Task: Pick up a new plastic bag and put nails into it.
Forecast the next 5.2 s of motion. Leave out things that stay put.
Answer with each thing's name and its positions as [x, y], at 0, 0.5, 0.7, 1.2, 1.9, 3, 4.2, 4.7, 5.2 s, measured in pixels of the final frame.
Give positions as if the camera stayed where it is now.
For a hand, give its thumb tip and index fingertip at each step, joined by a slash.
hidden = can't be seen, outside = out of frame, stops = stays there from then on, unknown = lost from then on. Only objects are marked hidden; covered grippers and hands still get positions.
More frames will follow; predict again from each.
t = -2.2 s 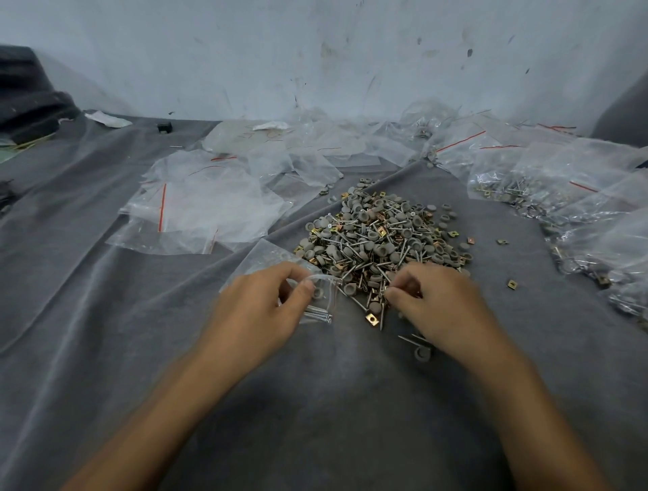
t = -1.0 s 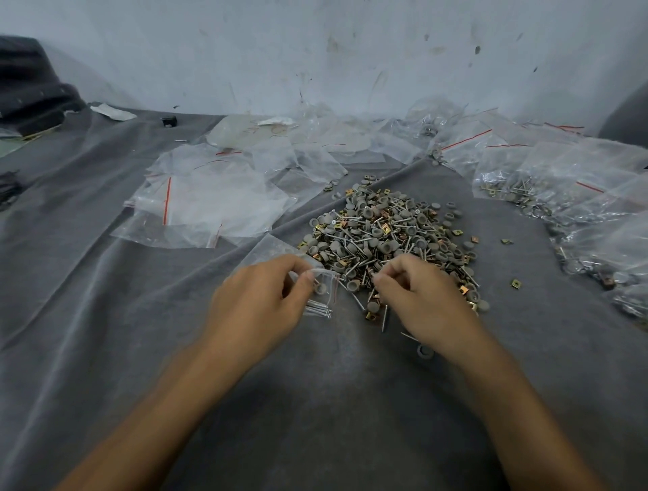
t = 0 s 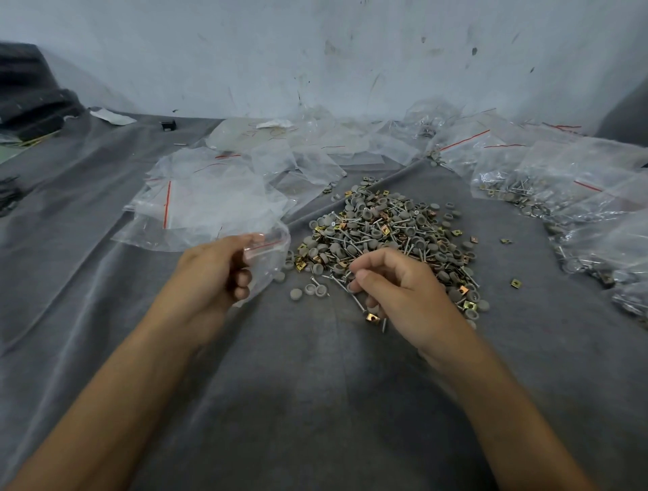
clear zip bag with nails and fittings: [258, 265] [270, 260] [282, 262] [311, 276] [316, 284] [316, 282] [314, 281] [317, 286] [314, 280]
copper square nut: hidden hidden hidden hidden [379, 302] hidden [359, 328] hidden hidden
left hand: [257, 241]/[267, 243] [258, 231]/[276, 239] [271, 235]/[288, 245] [301, 252]/[311, 265] [307, 259]/[311, 276] [308, 257]/[313, 272] [307, 257]/[311, 273] [313, 262]/[317, 278] [305, 256]/[311, 272]
right hand: [358, 271]/[347, 265] [376, 293]/[377, 298] [365, 315]/[380, 319] [358, 300]/[367, 302] [377, 257]/[374, 255] [379, 292]/[380, 293] [359, 330]/[362, 326] [355, 286]/[358, 284] [368, 265]/[364, 266]

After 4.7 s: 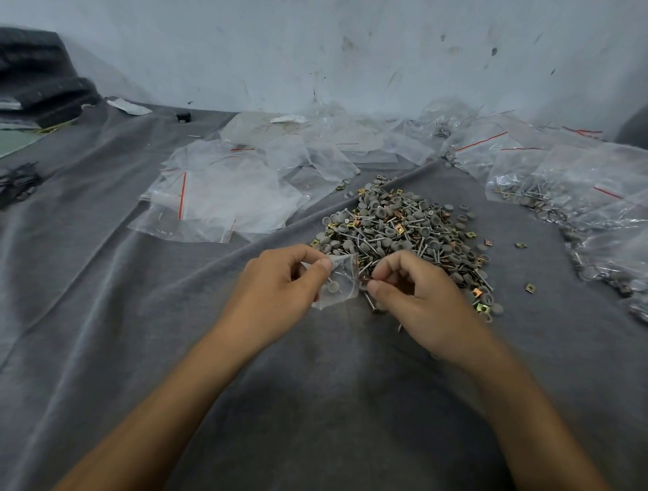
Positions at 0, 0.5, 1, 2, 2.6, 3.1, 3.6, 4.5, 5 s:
right hand: [369, 283]/[373, 282] [383, 264]/[379, 264] [364, 287]/[369, 276] [378, 262]/[377, 269] [386, 256]/[383, 259] [362, 282]/[366, 281] [365, 289]/[364, 286] [358, 268]/[348, 284] [384, 255]/[377, 271]

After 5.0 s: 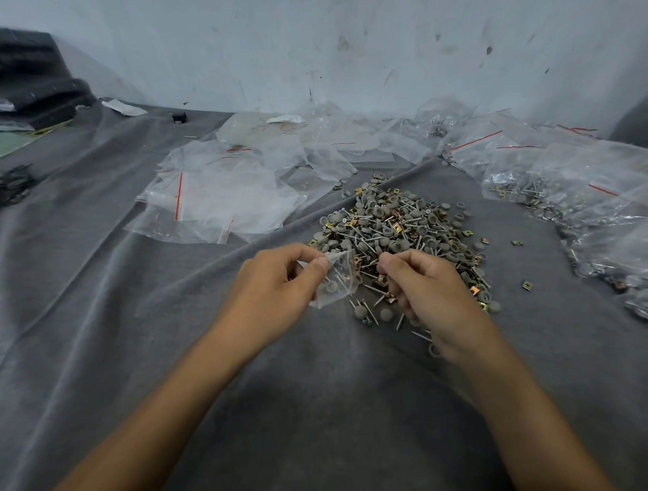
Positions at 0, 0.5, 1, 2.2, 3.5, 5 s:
clear zip bag with nails and fittings: [332, 279] [333, 282] [331, 279] [331, 278] [305, 291] [330, 288]
left hand: [325, 257]/[330, 271] [328, 260]/[332, 273] [326, 257]/[329, 272] [324, 255]/[331, 267] [245, 216]/[256, 245] [329, 269]/[339, 267]
right hand: [382, 254]/[375, 270] [374, 280]/[352, 261] [406, 241]/[410, 244] [395, 266]/[393, 281] [393, 252]/[385, 272] [351, 282]/[351, 277]

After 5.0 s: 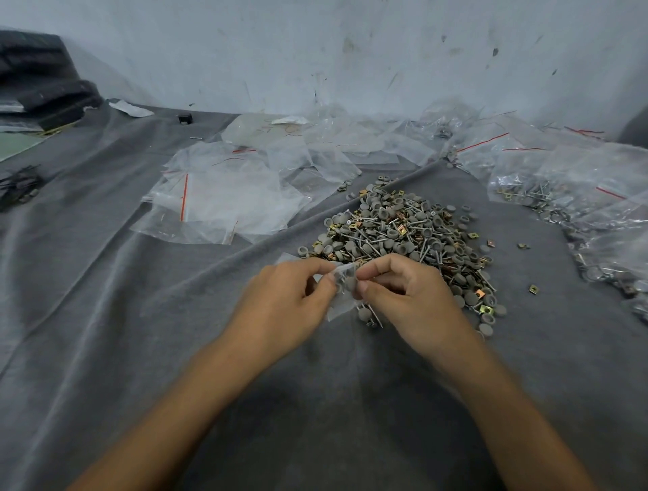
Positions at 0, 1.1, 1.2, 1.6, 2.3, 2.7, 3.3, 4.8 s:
right hand: [355, 284]/[356, 279] [382, 265]/[375, 260] [375, 268]/[369, 261] [369, 275]/[364, 267] [404, 325]/[419, 324] [369, 291]/[375, 289] [400, 314]/[404, 313] [355, 284]/[352, 280]

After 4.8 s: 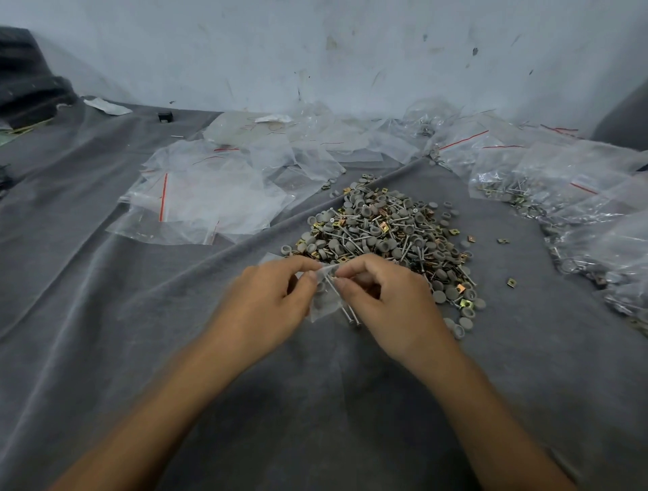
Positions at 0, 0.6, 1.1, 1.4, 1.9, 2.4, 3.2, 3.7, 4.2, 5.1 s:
clear zip bag with nails and fittings: [321, 293] [320, 288] [319, 289] [315, 288] [312, 290] [314, 292] [324, 283] [311, 270] [330, 270] [328, 248]
left hand: [313, 268]/[327, 268] [310, 265]/[325, 267] [309, 265]/[325, 267] [311, 263]/[323, 266] [310, 265]/[323, 264] [311, 268]/[325, 265] [346, 356]/[330, 262] [310, 261]/[329, 272] [294, 230]/[309, 233] [304, 240]/[309, 242]
right hand: [336, 282]/[333, 277] [433, 271]/[440, 270] [432, 272]/[430, 272] [432, 264]/[430, 269] [338, 281]/[334, 282] [330, 289]/[329, 278] [359, 261]/[350, 254] [346, 261]/[331, 252] [348, 283]/[336, 270] [348, 268]/[345, 208]

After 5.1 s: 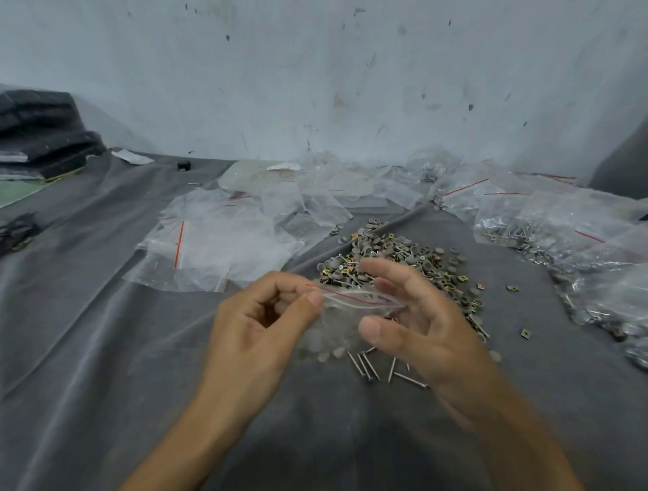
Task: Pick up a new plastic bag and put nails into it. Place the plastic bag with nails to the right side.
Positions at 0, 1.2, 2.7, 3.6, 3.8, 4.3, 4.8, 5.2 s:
clear zip bag with nails and fittings: [346, 322] [347, 350] [392, 334] outside outside hidden hidden hidden
empty clear zip bag with red strip: [217, 248] [217, 248] [217, 248] [217, 248] [217, 248] [217, 248] [233, 259] [221, 267]
left hand: [318, 298]/[322, 301] [349, 320]/[353, 315] [311, 302]/[322, 281] [295, 300]/[304, 289] [264, 295]/[273, 289] [253, 294]/[243, 265] [265, 286]/[256, 290] [235, 253]/[237, 259]
right hand: [362, 330]/[357, 266] [350, 325]/[355, 331] [383, 320]/[374, 328] [609, 282]/[609, 285] [519, 295]/[521, 286] [336, 353]/[328, 353] [329, 353]/[316, 343] [325, 338]/[316, 342]

